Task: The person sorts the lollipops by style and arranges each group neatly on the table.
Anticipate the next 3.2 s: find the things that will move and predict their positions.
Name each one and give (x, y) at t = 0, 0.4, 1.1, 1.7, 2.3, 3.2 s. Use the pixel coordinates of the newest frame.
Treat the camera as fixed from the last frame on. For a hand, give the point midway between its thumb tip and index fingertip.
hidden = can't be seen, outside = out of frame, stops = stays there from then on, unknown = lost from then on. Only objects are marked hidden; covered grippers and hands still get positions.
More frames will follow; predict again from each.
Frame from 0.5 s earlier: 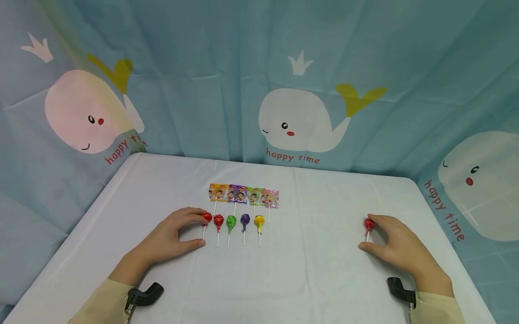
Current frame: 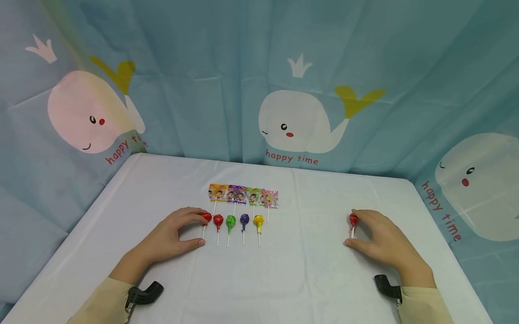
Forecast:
red round lollipop: (354, 223) (341, 218) (315, 217) (294, 214) (281, 219) (273, 225)
right hand: (346, 228) (333, 225) (307, 224) (287, 222) (273, 227) (264, 234)

